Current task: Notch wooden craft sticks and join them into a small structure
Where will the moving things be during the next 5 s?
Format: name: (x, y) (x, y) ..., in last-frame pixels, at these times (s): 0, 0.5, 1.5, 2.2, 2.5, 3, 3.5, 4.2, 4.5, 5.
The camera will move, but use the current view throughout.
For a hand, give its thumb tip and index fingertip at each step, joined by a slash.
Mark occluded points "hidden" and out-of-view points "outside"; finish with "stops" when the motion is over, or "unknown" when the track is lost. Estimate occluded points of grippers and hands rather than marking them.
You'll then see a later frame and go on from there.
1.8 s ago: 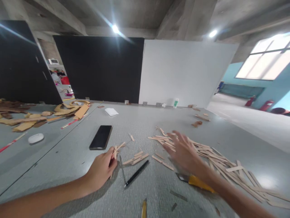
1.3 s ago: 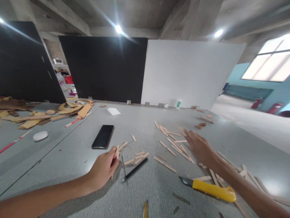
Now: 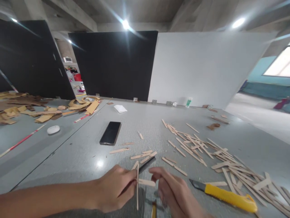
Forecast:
slotted wooden craft stick: (138, 185) (139, 184) (139, 181) (141, 185) (139, 178) (141, 186) (141, 181) (141, 175) (139, 182) (137, 183)
notched wooden craft stick: (144, 182) (140, 179) (143, 177) (146, 178) (144, 176) (142, 179) (140, 177) (143, 177) (145, 168) (145, 168)
notched wooden craft stick: (174, 167) (174, 167) (168, 162) (148, 170) (141, 174) (141, 178) (141, 178) (138, 174) (136, 180) (141, 184)
left hand: (137, 184)/(135, 192) (137, 180)/(137, 185) (137, 178)/(133, 187) (139, 181)/(141, 187) (142, 175)/(141, 184) (147, 182)/(142, 190) (146, 189)/(143, 188) (144, 183)/(141, 179) (147, 191)/(142, 184) (142, 190)/(138, 182)
right hand: (160, 178)/(148, 174) (147, 178)/(141, 186) (173, 163)/(176, 170) (157, 171)/(154, 176) (154, 178)/(147, 178) (152, 184)/(143, 180) (151, 184)/(145, 184) (151, 176)/(145, 176) (146, 184)/(144, 196) (153, 182)/(149, 195)

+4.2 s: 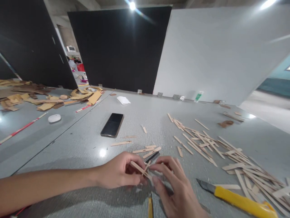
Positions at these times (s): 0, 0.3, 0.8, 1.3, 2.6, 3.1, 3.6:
slotted wooden craft stick: (145, 172) (142, 178) (140, 180) (139, 177) (138, 174) (145, 187) (148, 189)
notched wooden craft stick: (148, 176) (150, 165) stops
notched wooden craft stick: (141, 170) (139, 176) (145, 180) (153, 179) (160, 162) (164, 169) (170, 169)
left hand: (148, 181)/(145, 176) (151, 190)/(146, 181) (146, 188)/(141, 179) (146, 182)/(140, 175) (143, 165)/(140, 163) (145, 187)/(148, 177) (149, 185)/(146, 185)
right hand: (156, 173)/(149, 173) (150, 181)/(147, 193) (158, 180)/(153, 193) (163, 177)/(159, 188) (169, 168)/(164, 169) (173, 169)/(171, 172) (176, 169)/(174, 170)

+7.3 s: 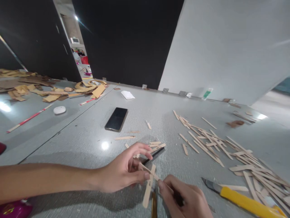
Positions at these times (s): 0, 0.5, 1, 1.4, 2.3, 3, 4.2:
slotted wooden craft stick: (150, 185) (155, 178) (153, 177) (148, 195) (151, 201) (149, 192) (148, 192)
notched wooden craft stick: (152, 173) (149, 163) (148, 160) (151, 173) (152, 183) (149, 180) (152, 170)
notched wooden craft stick: hidden hidden hidden (148, 147) (146, 158) (158, 169) (148, 175)
black pen: (153, 156) (153, 156) (153, 156) (157, 153) (178, 150) (222, 216) (222, 216)
left hand: (153, 174)/(153, 159) (152, 169)/(148, 173) (151, 165)/(145, 169) (153, 178)/(147, 184) (150, 185)/(148, 187) (153, 173)/(152, 181) (153, 173)/(151, 179)
right hand: (159, 179)/(168, 203) (170, 152)/(164, 156) (158, 142)/(155, 148) (167, 138)/(165, 145) (156, 156)/(154, 164) (171, 171)/(166, 171) (168, 185)/(157, 179)

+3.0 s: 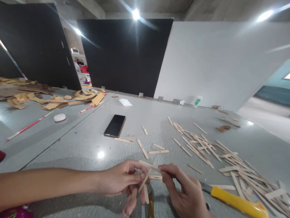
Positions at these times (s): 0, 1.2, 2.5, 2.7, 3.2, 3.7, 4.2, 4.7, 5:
slotted wooden craft stick: (146, 191) (145, 192) (144, 198) (141, 197) (138, 193) (141, 176) (145, 176) stops
notched wooden craft stick: (145, 180) (148, 172) (145, 177) (143, 182) (141, 181) (142, 167) (142, 166) (144, 169) (143, 169)
notched wooden craft stick: (152, 167) (144, 172) (164, 169) (150, 169) (146, 166) (151, 160) (148, 164) (148, 167) (147, 167)
left hand: (149, 173)/(148, 181) (149, 173)/(147, 180) (149, 172)/(154, 177) (150, 181)/(154, 180) (149, 178)/(148, 171) (146, 174)/(154, 167) (150, 180)/(153, 166) (151, 180)/(153, 176) (151, 180)/(153, 175)
right hand: (165, 171)/(160, 171) (162, 184)/(152, 179) (166, 175)/(162, 182) (157, 179)/(153, 185) (151, 177)/(149, 184) (155, 172)/(156, 181) (155, 173)/(152, 180) (154, 176)/(149, 184) (155, 177)/(150, 185)

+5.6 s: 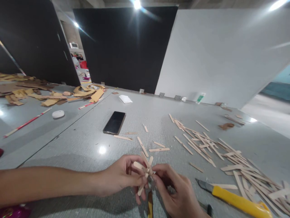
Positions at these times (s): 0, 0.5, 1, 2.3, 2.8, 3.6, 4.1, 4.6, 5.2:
slotted wooden craft stick: (145, 176) (145, 177) (145, 180) (142, 172) (142, 174) (146, 183) (146, 186) (146, 189) (145, 193)
notched wooden craft stick: (141, 168) (143, 170) (142, 170) (142, 166) (143, 166) (144, 169) (144, 172) (143, 174) (143, 177)
notched wooden craft stick: (148, 165) (148, 168) (146, 175) (153, 162) (153, 165) (153, 169) (152, 171) (152, 172) (150, 175)
left hand: (152, 180)/(151, 174) (151, 184)/(150, 177) (154, 187)/(153, 184) (147, 174)/(151, 171) (149, 167)/(150, 180) (148, 171)/(146, 179) (149, 174)/(147, 183) (150, 175)/(146, 184) (148, 178)/(145, 188)
right hand: (154, 174)/(151, 175) (160, 176)/(152, 176) (150, 175)/(145, 185) (169, 165)/(164, 170) (168, 170)/(158, 170) (176, 176)/(159, 179) (173, 175)/(157, 181) (175, 176)/(157, 174) (176, 183)/(155, 178)

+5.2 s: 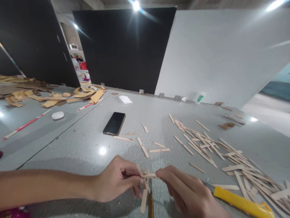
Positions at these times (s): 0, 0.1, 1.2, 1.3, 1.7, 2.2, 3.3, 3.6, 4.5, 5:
slotted wooden craft stick: (145, 195) (145, 198) (143, 186) (142, 182) (148, 182) (149, 186) (148, 185) (149, 181) (150, 186) (149, 183)
notched wooden craft stick: (143, 178) (143, 179) (144, 170) (144, 167) (142, 165) (141, 172) (140, 173) (140, 170) (145, 175) (145, 176)
notched wooden craft stick: (150, 176) (149, 178) (152, 170) (151, 166) (150, 165) (146, 172) (146, 175) (147, 175) (148, 179) (147, 181)
left hand: (148, 180)/(145, 190) (149, 181)/(146, 191) (149, 174)/(147, 182) (148, 170)/(148, 178) (147, 169)/(144, 170) (150, 179)/(144, 186) (146, 177)/(153, 192) (146, 175)/(150, 175) (148, 170)/(141, 185) (148, 176)/(140, 191)
right hand: (177, 184)/(155, 179) (173, 186)/(153, 182) (162, 176)/(152, 170) (165, 174)/(156, 168) (152, 180)/(148, 181) (153, 181)/(146, 184) (154, 184)/(147, 182) (156, 182)/(149, 183) (156, 181)/(147, 185) (155, 188)/(146, 188)

